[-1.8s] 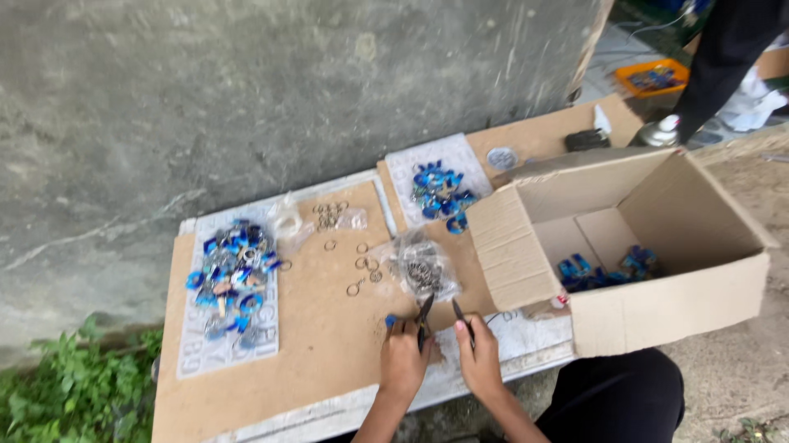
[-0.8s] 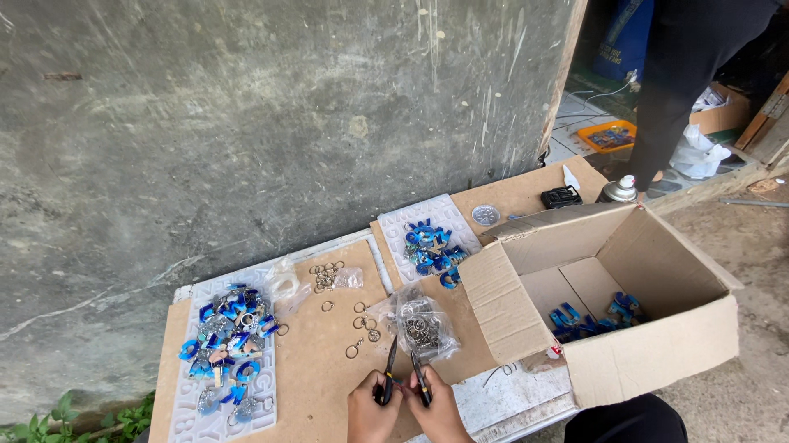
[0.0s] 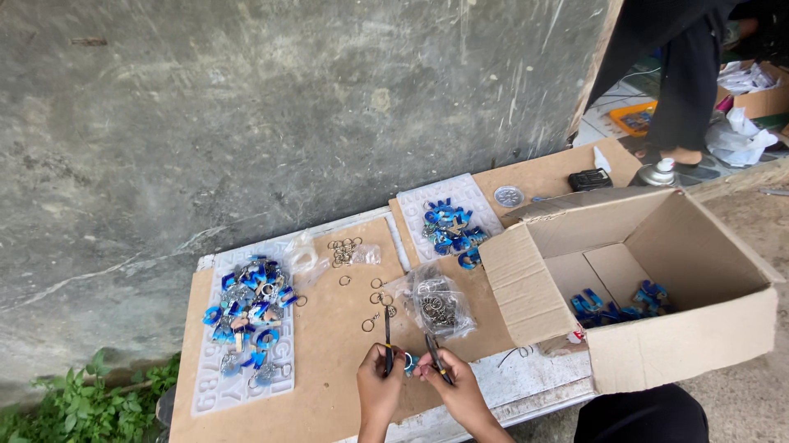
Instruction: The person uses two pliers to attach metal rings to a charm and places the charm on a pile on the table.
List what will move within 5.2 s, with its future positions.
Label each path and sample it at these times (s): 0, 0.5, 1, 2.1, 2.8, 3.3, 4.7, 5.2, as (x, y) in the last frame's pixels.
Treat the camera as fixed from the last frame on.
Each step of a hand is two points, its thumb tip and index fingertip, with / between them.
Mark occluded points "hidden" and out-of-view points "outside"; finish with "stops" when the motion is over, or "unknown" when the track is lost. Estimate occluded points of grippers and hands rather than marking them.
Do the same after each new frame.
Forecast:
black and yellow pliers: (387, 343) (384, 330) (393, 343) (417, 356) (416, 359) (413, 361) (413, 360) (390, 358)
black and yellow pliers: (436, 359) (442, 324) (447, 357) (459, 354) (458, 355) (461, 352) (455, 359) (440, 366)
blue letter charm with keyring: (409, 363) (410, 363) (415, 359) (433, 361) (435, 367) (435, 367) (432, 369) (413, 364)
left hand: (400, 355)/(399, 360) (401, 336)/(399, 341) (405, 359)/(405, 349) (436, 363)/(421, 376) (432, 364)/(420, 380) (431, 365)/(418, 382) (428, 370)/(418, 382) (408, 362)/(399, 377)
right hand: (423, 367)/(421, 365) (426, 329)/(424, 330) (436, 363)/(437, 351) (445, 359)/(450, 345) (443, 361)/(447, 354) (442, 366)/(452, 355) (444, 365)/(443, 357) (442, 368)/(437, 360)

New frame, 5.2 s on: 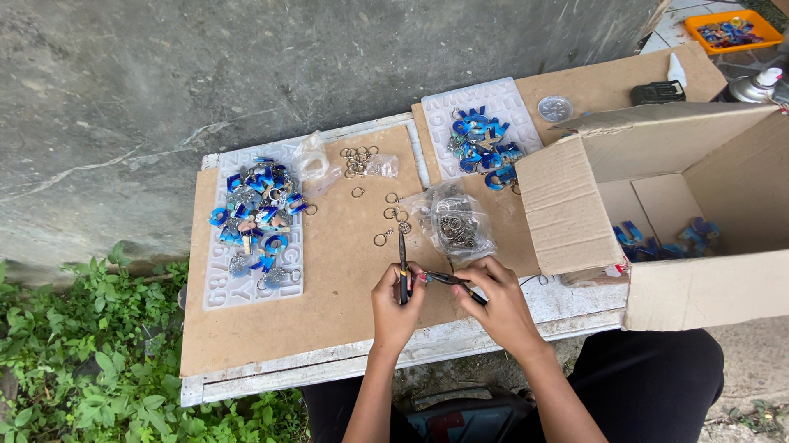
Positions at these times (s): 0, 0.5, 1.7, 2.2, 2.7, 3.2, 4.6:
black and yellow pliers: (403, 271) (405, 271) (400, 269) (399, 269) (402, 269) (403, 270) (387, 259)
black and yellow pliers: (456, 283) (456, 282) (469, 272) (462, 276) (459, 278) (459, 277) (467, 274)
left hand: (421, 276)/(411, 290) (424, 277)/(413, 290) (419, 277)/(407, 290) (418, 275)/(408, 289) (421, 276)/(411, 290) (422, 275)/(410, 290) (381, 268)/(395, 278)
right hand: (458, 286)/(454, 277) (457, 286)/(454, 275) (477, 267)/(452, 269) (463, 282)/(460, 269) (461, 287)/(461, 269) (462, 287)/(462, 270) (471, 278)/(473, 267)

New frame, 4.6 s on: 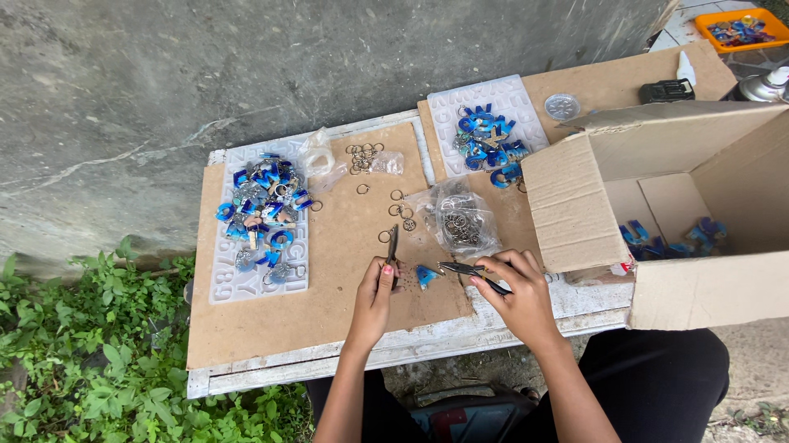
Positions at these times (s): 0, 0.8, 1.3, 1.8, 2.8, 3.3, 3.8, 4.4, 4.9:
black and yellow pliers: (392, 256) (400, 273) stops
left hand: (386, 265)/(400, 275) (394, 282)/(393, 287) (398, 284)/(401, 288) (397, 286)/(399, 290) (397, 285)/(397, 291) (398, 289)/(388, 284) (407, 279)/(392, 280) stops

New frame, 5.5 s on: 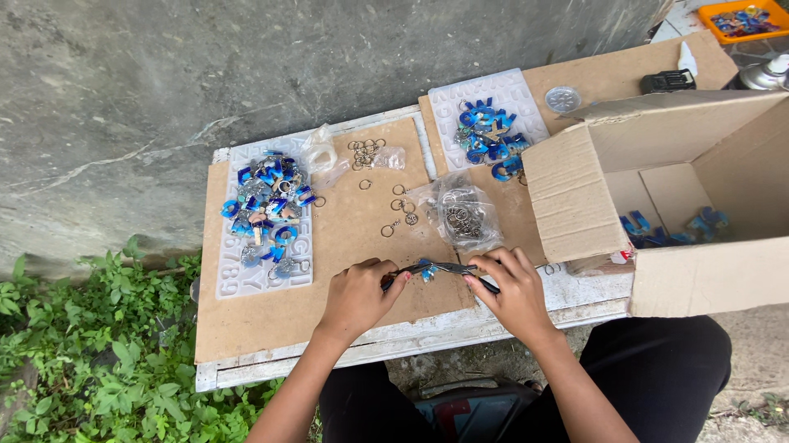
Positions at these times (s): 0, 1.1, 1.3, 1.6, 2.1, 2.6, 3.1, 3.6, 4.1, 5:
black and yellow pliers: (404, 272) (402, 271) (404, 270) (404, 270) (400, 265) (400, 275) (401, 277) (411, 278) (419, 288) (410, 290)
black and yellow pliers: (466, 271) (471, 269) (468, 268) (468, 269) (472, 266) (462, 275) (464, 278) (467, 278) (470, 274) (478, 254)
left hand: (403, 275)/(395, 277) (401, 275)/(400, 288) (398, 274)/(396, 289) (405, 272)/(395, 290) (402, 269)/(402, 284) (405, 276)/(403, 291) (403, 281)/(403, 292) (410, 277)/(414, 293) (427, 285)/(436, 292) (425, 286)/(431, 291)
right hand: (469, 274)/(470, 264) (472, 269)/(471, 259) (471, 270)/(471, 261) (471, 270)/(472, 261) (475, 270)/(473, 262) (465, 280)/(466, 272) (465, 282)/(466, 273) (467, 282)/(468, 275) (469, 278)/(470, 271) (448, 267)/(464, 265)

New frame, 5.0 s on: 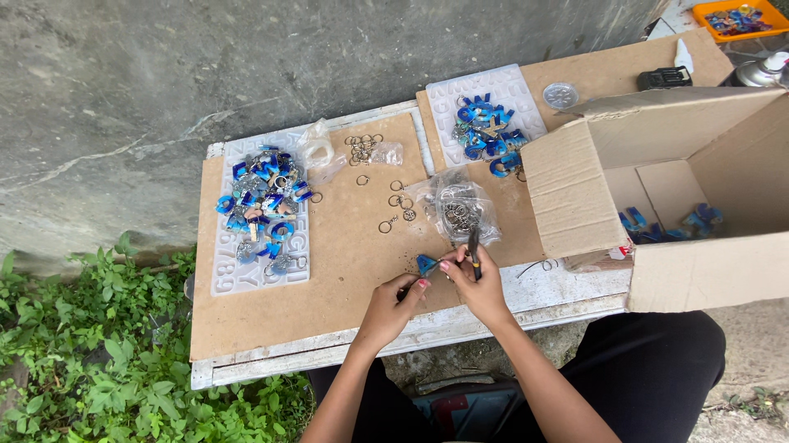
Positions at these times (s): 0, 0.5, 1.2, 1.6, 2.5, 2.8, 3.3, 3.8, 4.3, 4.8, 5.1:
black and yellow pliers: (407, 287) (413, 279) (387, 247) (382, 256) stops
black and yellow pliers: (475, 250) (481, 258) (478, 262) (477, 265) (475, 270) (477, 270) (462, 271) (463, 274) (467, 273) (459, 282) (454, 286)
blue letter charm with keyring: (425, 263) (425, 263) (425, 263) (425, 266) (434, 277) (435, 280) (433, 281) (444, 285) (442, 285) (435, 285) (432, 285)
left hand: (422, 282)/(428, 287) (409, 283)/(403, 282) (410, 258)/(398, 255) (433, 277)/(422, 252) (436, 288)/(432, 267) (437, 291)/(434, 271) (435, 291)/(434, 276) (443, 281)/(443, 276) stops
right hand: (445, 263)/(461, 261) (457, 268)/(467, 266) (454, 270)/(465, 268) (455, 269)/(465, 271) (451, 275)/(461, 276) (453, 273)/(462, 275) (452, 274)/(448, 275) (453, 273)/(450, 275) (449, 275)/(449, 272) (448, 280)/(446, 275) (451, 283)/(446, 280)

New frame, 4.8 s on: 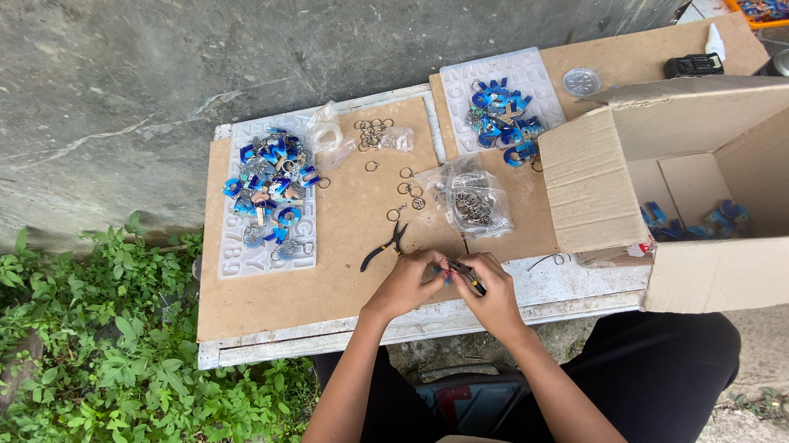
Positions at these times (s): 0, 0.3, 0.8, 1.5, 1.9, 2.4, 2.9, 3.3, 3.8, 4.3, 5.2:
black and yellow pliers: (469, 274) (463, 278) (475, 271) (476, 275) (477, 275) (479, 268) (477, 271) (453, 272) stops
blue letter charm with keyring: (445, 277) (441, 277) (437, 274) (443, 268) (447, 272) (442, 275) (438, 271) (418, 268) stops
left hand: (447, 277)/(447, 271) (448, 274)/(450, 267) (452, 282)/(450, 266) (451, 272)/(454, 265) (456, 286)/(457, 254) (454, 275)/(455, 263) (447, 272)/(451, 267) (429, 266)/(429, 258) (424, 264)/(425, 259) stops
right hand: (457, 272)/(456, 267) (461, 275)/(456, 272) (457, 275)/(459, 272) (466, 273)/(464, 267) (467, 275)/(465, 268) (463, 280)/(464, 270) (458, 273)/(460, 269) (456, 273)/(450, 272) (452, 276)/(445, 275) (453, 275)/(443, 278) (451, 274)/(445, 291)

